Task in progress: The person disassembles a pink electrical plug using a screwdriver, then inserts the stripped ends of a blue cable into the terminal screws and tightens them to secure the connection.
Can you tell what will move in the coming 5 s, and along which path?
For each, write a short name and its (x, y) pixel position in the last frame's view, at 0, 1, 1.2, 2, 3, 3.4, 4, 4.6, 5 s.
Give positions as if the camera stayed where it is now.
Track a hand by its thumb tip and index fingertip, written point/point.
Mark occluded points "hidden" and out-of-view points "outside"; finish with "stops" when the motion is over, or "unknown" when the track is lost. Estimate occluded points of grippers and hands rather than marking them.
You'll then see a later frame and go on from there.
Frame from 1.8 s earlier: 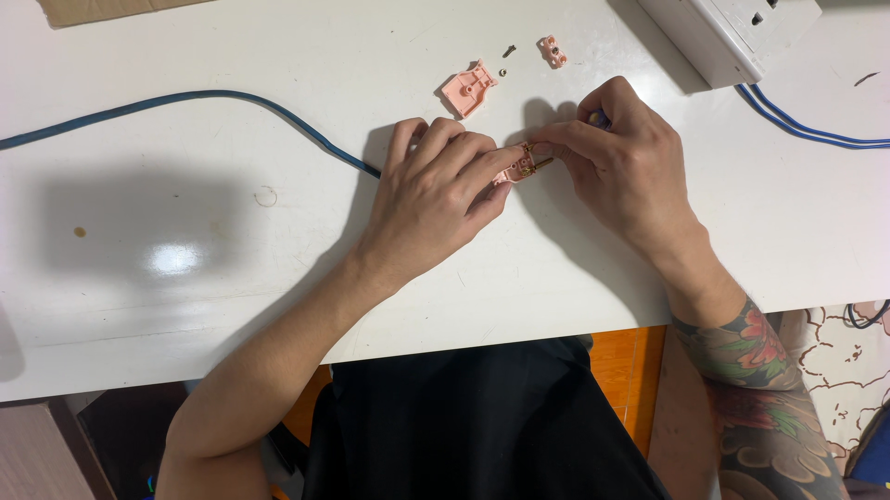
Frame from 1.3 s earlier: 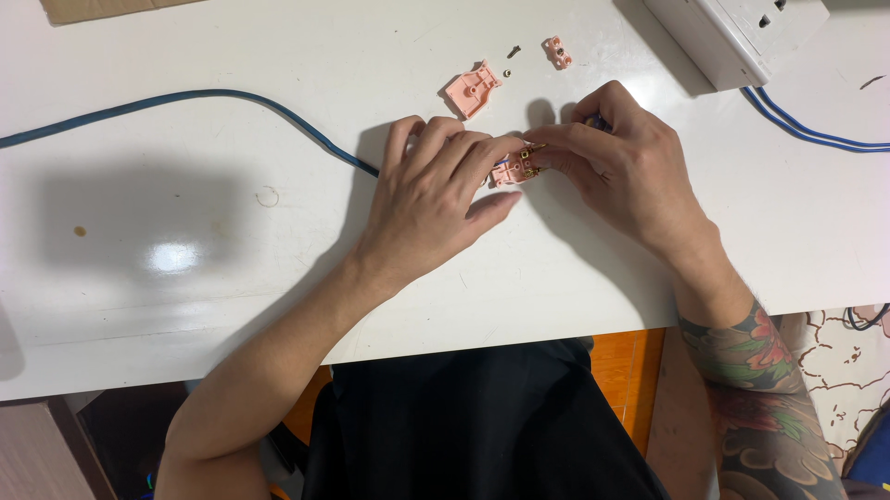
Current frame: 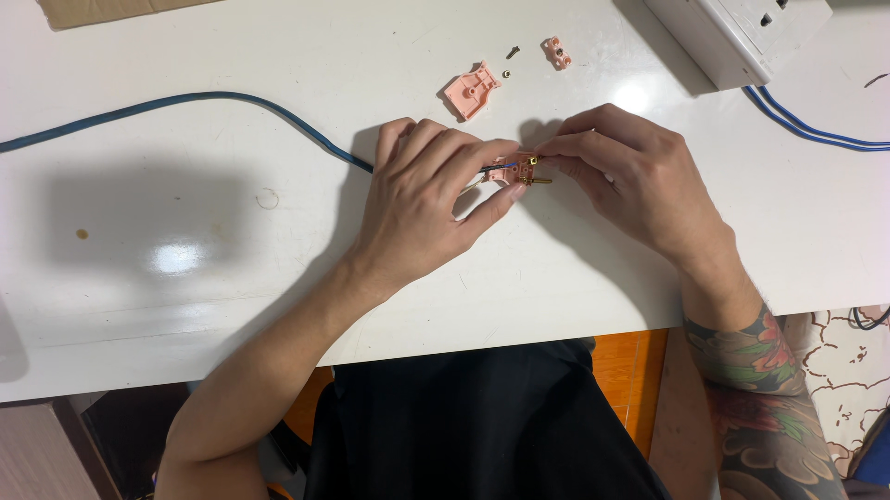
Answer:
brass plug pin: (535, 158) (531, 161) (531, 161) (521, 172) (523, 170) (522, 171) stops
left hand: (523, 180)/(510, 152) (501, 166)/(502, 161) (503, 169)/(504, 162) (519, 168)/(507, 166) (519, 172)/(508, 164) (513, 169)/(508, 164) (515, 176)/(508, 163) (510, 171)/(505, 172) (513, 176)/(505, 170)
right hand: (553, 153)/(545, 149) (552, 155)/(545, 149) (550, 155)/(542, 151) (539, 165)/(532, 161) (544, 161)/(534, 160) (541, 164)/(531, 160) (535, 168)/(525, 161) stops

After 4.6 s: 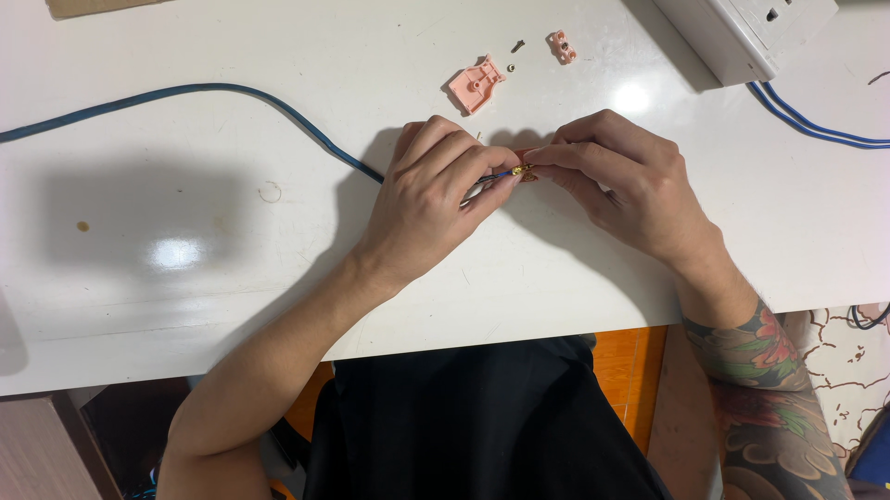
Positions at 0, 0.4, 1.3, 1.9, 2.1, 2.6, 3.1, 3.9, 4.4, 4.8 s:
blue cable: (261, 94) (261, 94) (260, 92) (254, 92) (254, 91) (250, 94) (241, 91) stops
left hand: (514, 165)/(510, 166) (518, 171)/(510, 164) (518, 172)/(507, 163) (513, 170)/(504, 164) (511, 169)/(503, 163) (515, 171)/(513, 159) (498, 163)/(499, 168) (499, 164)/(488, 175) (488, 163)/(493, 170) (492, 163)/(495, 170)
right hand: (540, 160)/(533, 156) (538, 161)/(531, 157) (608, 131)/(607, 124) (614, 118)/(602, 113) (609, 105)/(596, 86) (600, 101)/(588, 119) (522, 145)/(531, 154) (499, 152)/(519, 153) (515, 150)/(515, 155) (509, 155)/(519, 153)

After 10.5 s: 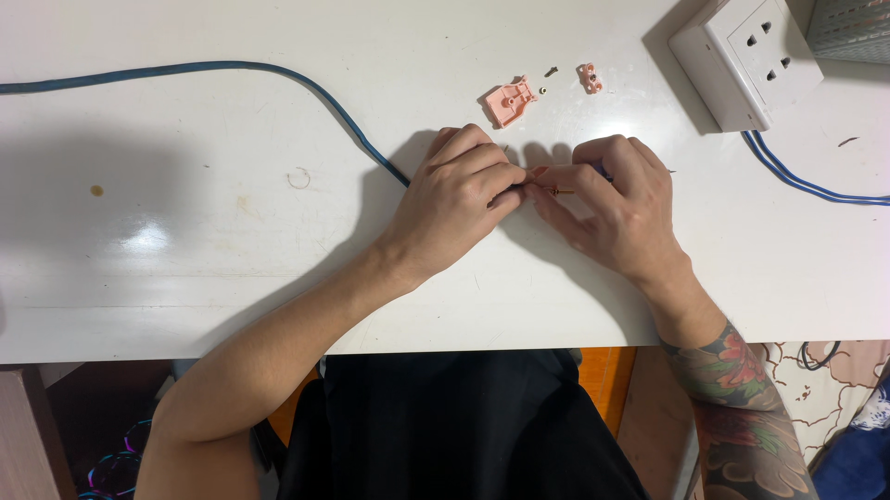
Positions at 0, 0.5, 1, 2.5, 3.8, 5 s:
blue cable: (292, 75) (292, 74) (299, 76) (297, 74) (222, 58) (271, 67)
small blue-handled screwdriver: (623, 171) (622, 171) (618, 193) (623, 176) (655, 183) (672, 190)
left hand: (518, 183)/(519, 181) (523, 183)/(520, 181) (535, 182)/(531, 178) (527, 188)/(523, 190) (521, 186)/(521, 196) (529, 181)/(525, 206)
right hand: (532, 182)/(548, 172) (538, 188)/(546, 172) (561, 178)/(556, 170) (544, 187)/(554, 177) (537, 193)/(547, 186) (548, 185)/(556, 177)

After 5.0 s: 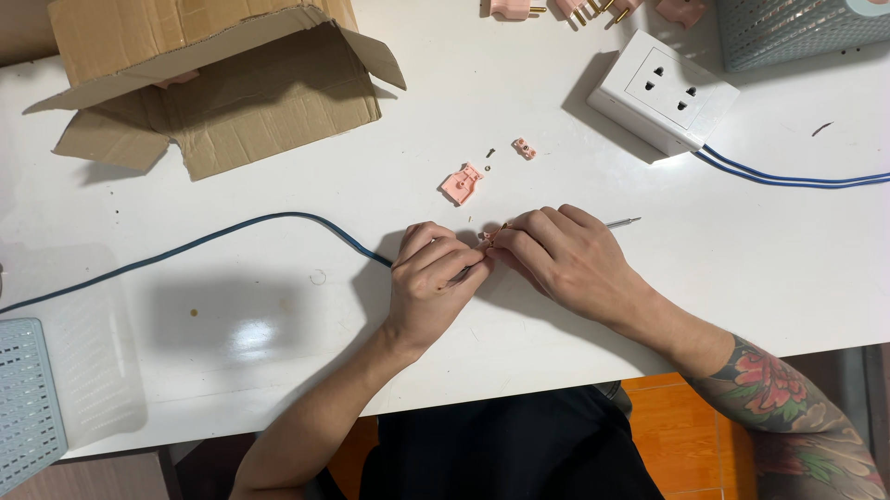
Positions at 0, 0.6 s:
brass plug pin: (488, 246) (505, 238)
small blue-handled screwdriver: (602, 226) (611, 208)
left hand: (484, 243)/(481, 264) (491, 242)/(489, 246)
right hand: (497, 244)/(499, 237) (512, 237)/(517, 208)

